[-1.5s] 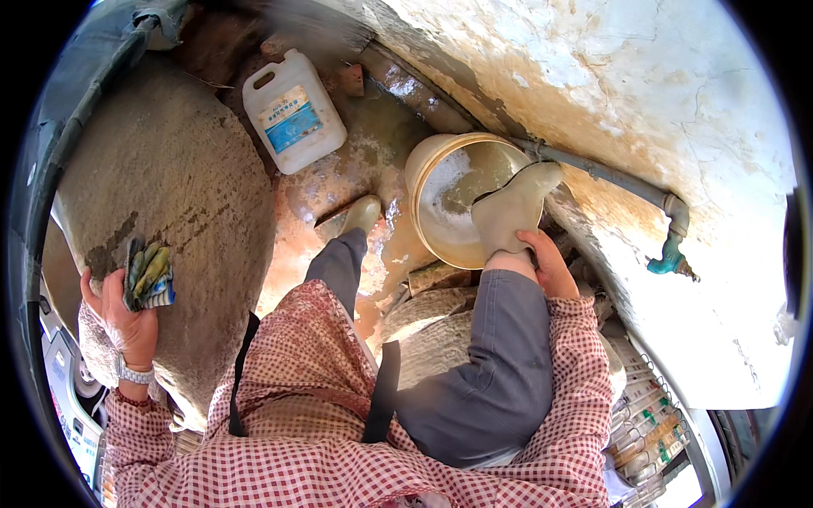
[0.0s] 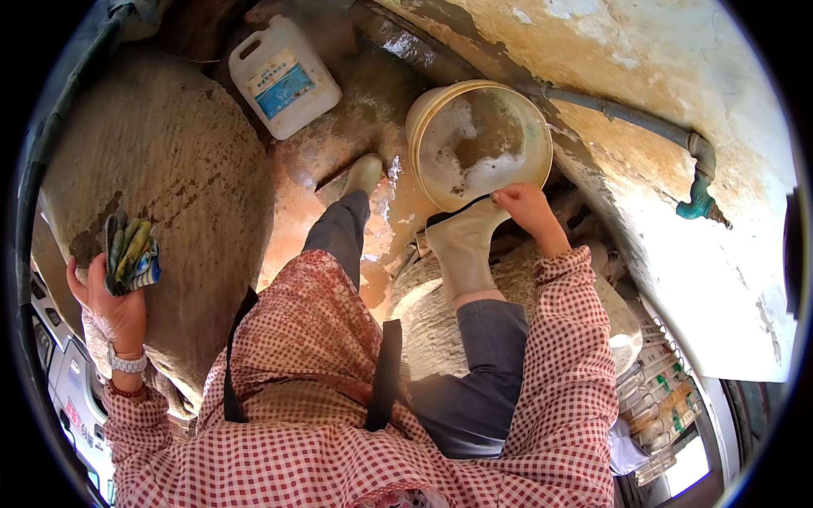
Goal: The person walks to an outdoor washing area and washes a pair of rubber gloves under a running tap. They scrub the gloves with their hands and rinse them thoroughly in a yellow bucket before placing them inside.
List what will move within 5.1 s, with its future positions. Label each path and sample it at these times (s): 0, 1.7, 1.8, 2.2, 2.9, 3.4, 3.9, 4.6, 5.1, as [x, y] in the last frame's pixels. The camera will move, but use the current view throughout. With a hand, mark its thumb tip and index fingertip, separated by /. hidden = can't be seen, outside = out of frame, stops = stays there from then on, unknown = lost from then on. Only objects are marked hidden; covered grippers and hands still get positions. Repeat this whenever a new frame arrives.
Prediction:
bunched yellow, dark and blue rubber gloves: [131, 254] [137, 258] [135, 256] [98, 300] [101, 254] [111, 232] [123, 228] [115, 213] [98, 241]
left hand: [125, 266]/[111, 249] [127, 270]/[111, 249] [124, 272]/[108, 252] [79, 302]/[60, 286] [101, 272]/[85, 252] [112, 253]/[93, 233] [123, 249]/[105, 230] [124, 238]/[99, 219] [104, 253]/[95, 243]
right hand: [500, 189]/[501, 197] [506, 163]/[508, 170] [498, 165]/[500, 176] [459, 155]/[463, 148] [464, 158]/[472, 148] [444, 191]/[443, 186] [320, 292]/[320, 279] [436, 298]/[420, 298] [461, 171]/[469, 169]

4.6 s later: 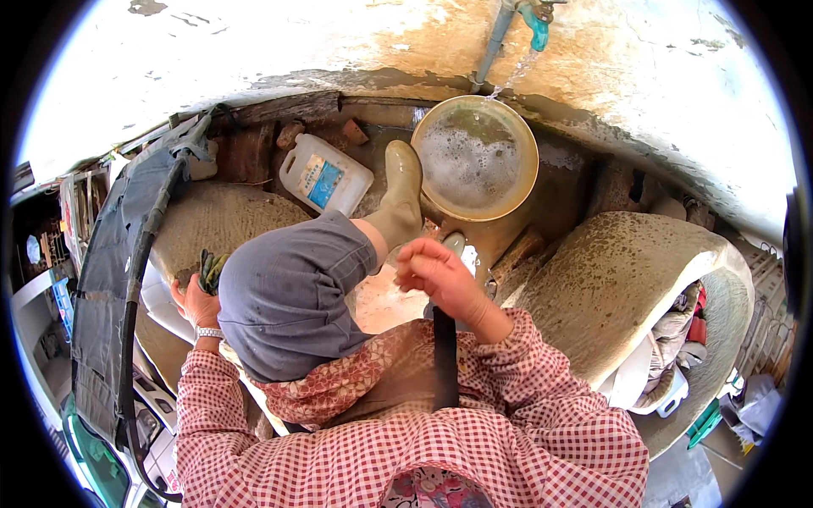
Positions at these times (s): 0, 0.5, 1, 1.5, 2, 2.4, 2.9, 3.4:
bunched yellow, dark and blue rubber gloves: [211, 269] [199, 288] [208, 279] [215, 275] [213, 288] [216, 290] [217, 279] [217, 276]
left hand: [218, 285]/[199, 273] [204, 296]/[197, 290] [215, 291]/[190, 281] [216, 289]/[199, 275] [213, 298]/[199, 286] [214, 299]/[203, 287] [215, 290]/[204, 280] [217, 292]/[202, 276]
right hand: [420, 256]/[409, 262] [480, 187]/[491, 185] [489, 188]/[489, 183] [492, 178]/[490, 173] [430, 125]/[434, 126] [432, 109]/[437, 99] [454, 135]/[451, 144] [463, 170]/[459, 175]

